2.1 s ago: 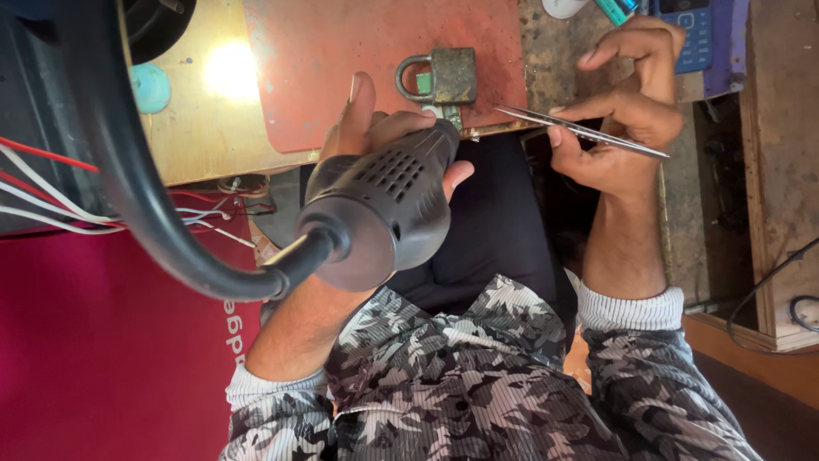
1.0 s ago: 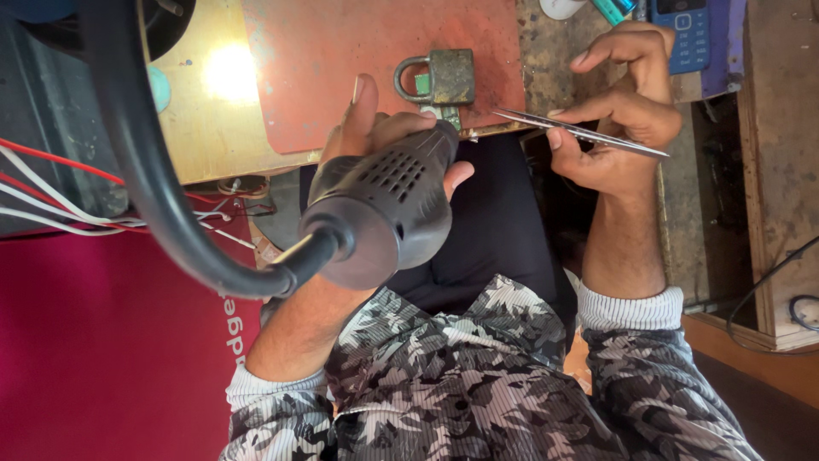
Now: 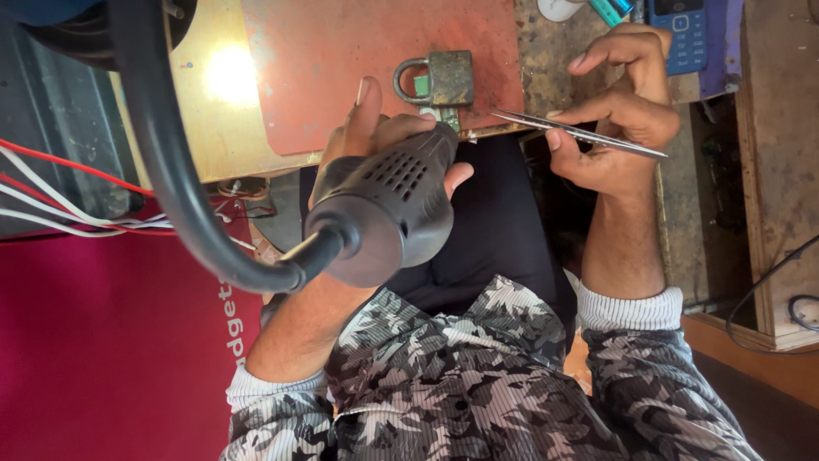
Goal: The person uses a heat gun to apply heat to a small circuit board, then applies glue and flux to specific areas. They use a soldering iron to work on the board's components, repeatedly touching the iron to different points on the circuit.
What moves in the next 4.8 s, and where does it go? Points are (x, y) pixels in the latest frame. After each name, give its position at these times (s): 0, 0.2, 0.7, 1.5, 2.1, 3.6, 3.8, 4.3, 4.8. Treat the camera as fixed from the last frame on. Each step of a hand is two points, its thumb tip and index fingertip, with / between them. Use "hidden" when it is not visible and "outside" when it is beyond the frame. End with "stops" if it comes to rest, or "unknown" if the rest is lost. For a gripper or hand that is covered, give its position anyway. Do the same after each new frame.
black heat gun: (390, 197) (390, 198) (390, 199) (389, 197) (389, 197) (295, 230) stops
metal tweezers: (578, 133) (578, 133) (578, 133) (580, 135) (579, 135) (528, 146) stops
left hand: (470, 180)/(377, 74) (468, 176)/(372, 72) (470, 178)/(375, 68) (466, 174)/(370, 72) (463, 181)/(381, 85) (413, 169)/(311, 141) stops
right hand: (544, 130)/(561, 119) (543, 128)/(560, 117) (541, 127)/(558, 116) (543, 129)/(560, 118) (543, 130)/(558, 119) (502, 147)/(510, 135) stops

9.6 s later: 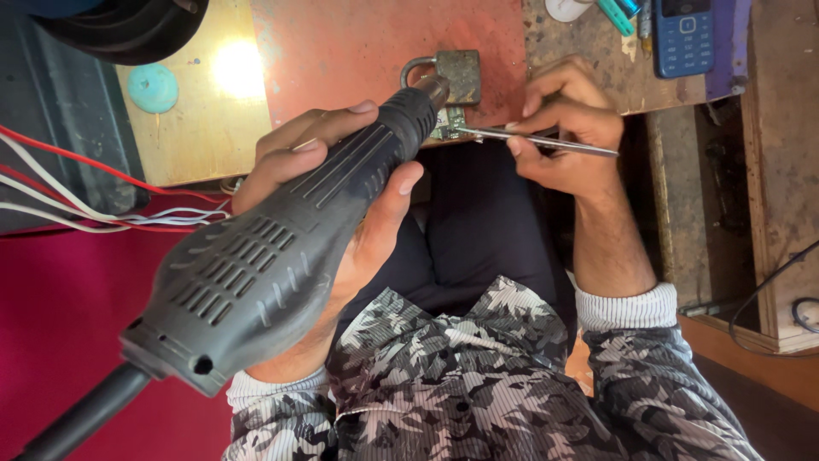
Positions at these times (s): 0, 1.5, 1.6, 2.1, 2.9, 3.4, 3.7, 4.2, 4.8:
black heat gun: (296, 232) (518, 184) (520, 173) (541, 183) hidden hidden hidden hidden hidden
metal tweezers: (537, 141) (669, 209) (668, 196) (558, 227) (553, 162) (563, 169) (560, 180) (563, 182) (551, 155)
left hand: (416, 169)/(314, 138) (565, 233)/(548, 181) (532, 258)/(482, 234) (503, 264)/(473, 201) (117, 318)/(111, 284) (285, 268)/(281, 253) (341, 283)/(336, 270) (348, 287)/(338, 273) (287, 341)/(212, 326)
right hand: (512, 136)/(523, 127) (574, 176)/(617, 186) (601, 152)/(617, 175) (535, 200)/(543, 216) (509, 163)/(531, 150) (515, 175)/(539, 164) (514, 181)/(539, 170) (515, 183)/(539, 170) (527, 157)/(548, 146)

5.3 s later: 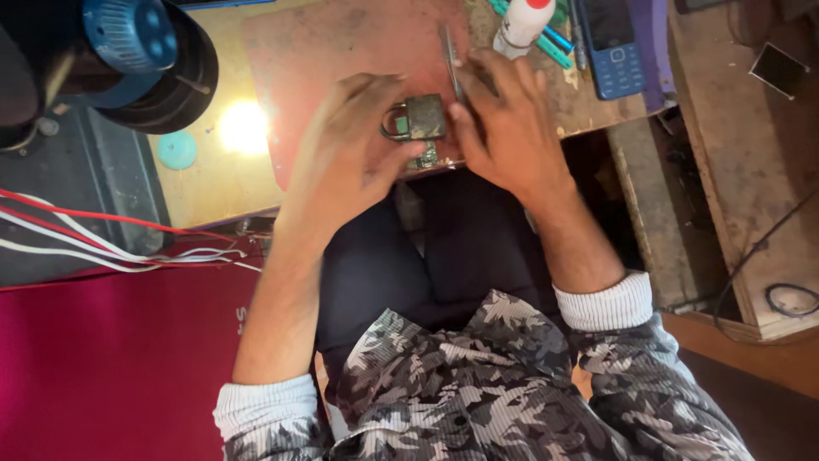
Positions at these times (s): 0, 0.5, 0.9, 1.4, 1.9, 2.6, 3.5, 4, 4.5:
metal tweezers: (453, 72) (445, 92) stops
rusty padlock: (418, 118) (422, 119) (419, 121) (365, 90) stops
white bottle with red nozzle: (525, 22) (525, 22) (518, 23) (529, 86) (504, 155) (496, 163) (484, 168) stops
left hand: (420, 148)/(399, 83) (429, 148)/(435, 81) (431, 140)/(437, 75) (382, 100)/(355, 59) (408, 190)/(377, 147) (410, 189)/(371, 130) stops
right hand: (460, 109)/(462, 73) (511, 129)/(514, 101) (508, 64)/outside (520, 102)/(564, 38) (506, 179)/(537, 131) (501, 183)/(542, 123) (492, 190)/(529, 130) (497, 189)/(542, 132) (496, 189)/(545, 134)

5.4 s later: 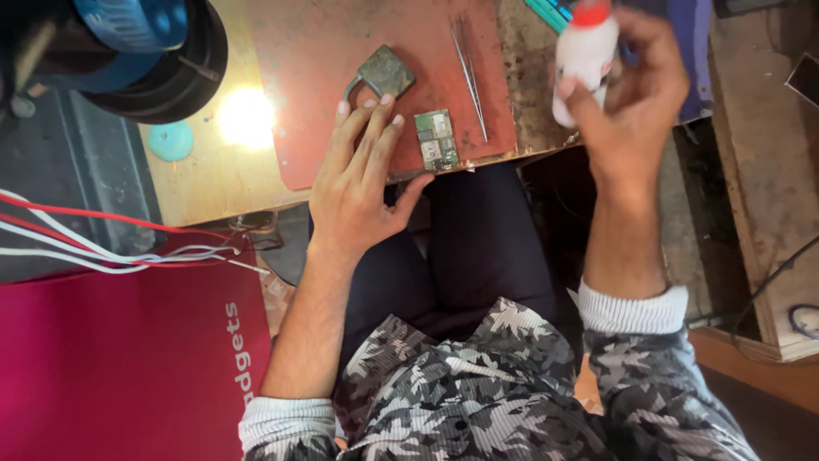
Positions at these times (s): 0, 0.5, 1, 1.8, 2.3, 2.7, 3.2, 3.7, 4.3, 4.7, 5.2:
small green circuit board: (436, 140) (436, 140) (436, 140) (436, 140) (436, 140) (441, 131) (430, 125) (427, 126) (428, 107) (429, 107) (425, 127)
teal toothbrush: (544, 13) (544, 13) (544, 13) (554, 32) (482, 166) (472, 210) (476, 208) (467, 187) (490, 155) (480, 172) (557, 137)
left hand: (429, 173)/(395, 114) (431, 173)/(401, 111) (433, 170)/(407, 127) (435, 169)/(412, 141) (433, 160)/(418, 137) (433, 160)/(415, 122) (431, 155)/(397, 88) (433, 152)/(387, 79) (420, 155)/(397, 100) (428, 167)/(411, 130) (415, 141)/(387, 96)

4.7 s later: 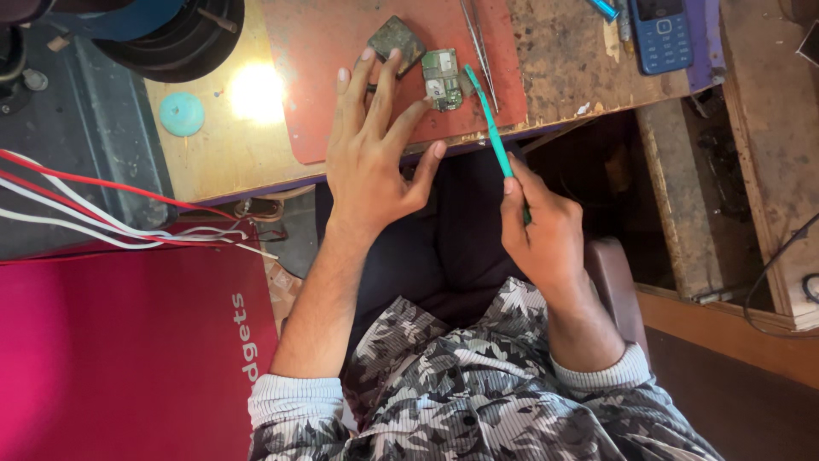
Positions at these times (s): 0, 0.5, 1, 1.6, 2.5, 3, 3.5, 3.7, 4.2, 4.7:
metal tweezers: (480, 51) (480, 51) (480, 51) (533, 40) (550, 41) stops
rusty padlock: (394, 47) (394, 47) (388, 37) (362, 40) (375, 44) stops
small green circuit board: (442, 79) (437, 100) stops
teal toothbrush: (496, 143) (576, 107) (548, 27) (566, 37) stops
flux paste syringe: hidden hidden hidden hidden hidden hidden hidden (553, 83) (520, 127) (521, 123)
left hand: (439, 143)/(423, 105) (426, 116)/(399, 69) (397, 49)/(383, 16) (405, 77)/(380, 46) (432, 151)/(389, 85) (440, 150)/(397, 81) stops
right hand: (509, 182)/(510, 155) (581, 150)/(585, 125) (554, 61)/(557, 33) (527, 79)/(535, 63) (752, 40)/(792, 15) unknown

